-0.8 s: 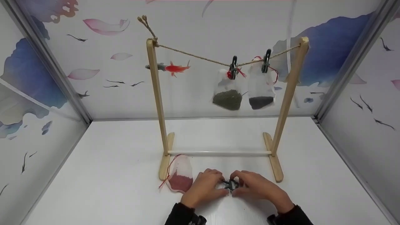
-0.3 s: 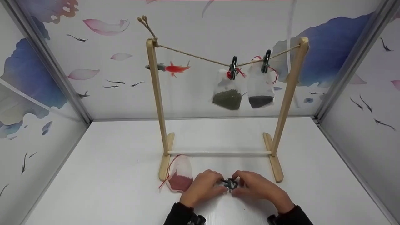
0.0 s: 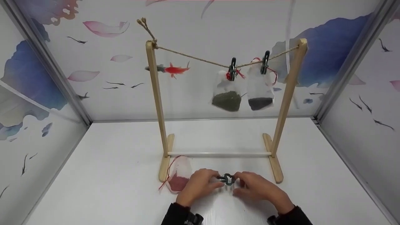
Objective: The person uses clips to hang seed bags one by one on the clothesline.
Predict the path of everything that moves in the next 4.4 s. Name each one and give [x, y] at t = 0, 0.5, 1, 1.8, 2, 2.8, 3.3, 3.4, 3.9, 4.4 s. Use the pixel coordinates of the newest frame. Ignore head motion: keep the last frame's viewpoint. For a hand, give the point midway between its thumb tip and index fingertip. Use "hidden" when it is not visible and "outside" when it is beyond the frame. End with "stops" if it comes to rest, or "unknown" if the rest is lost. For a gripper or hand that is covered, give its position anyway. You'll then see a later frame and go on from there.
dark green clip: [227, 179] [226, 177] [227, 176] [188, 161] [180, 163] [173, 171] [175, 170] [175, 170] [175, 163] [172, 147]
mesh bag of red seeds: [179, 175] [179, 175] [179, 175] [179, 175] [179, 175] [181, 179] [183, 178] [183, 178] [186, 169] [194, 149]
left hand: [226, 182] [226, 181] [225, 181] [188, 166] [179, 169] [172, 176] [174, 177] [174, 176] [175, 170] [171, 152]
right hand: [235, 187] [234, 185] [234, 187] [213, 184] [198, 174] [193, 167] [193, 165] [193, 164] [193, 157] [200, 143]

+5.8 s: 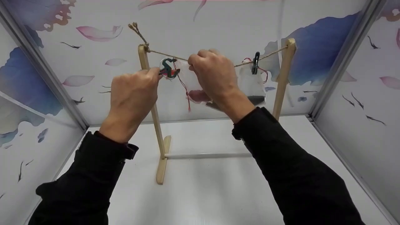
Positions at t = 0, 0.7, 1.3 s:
dark green clip: [169, 69] [169, 64] [175, 61]
left hand: [161, 79] [155, 72] [163, 66]
right hand: [193, 68] [188, 64] [184, 64]

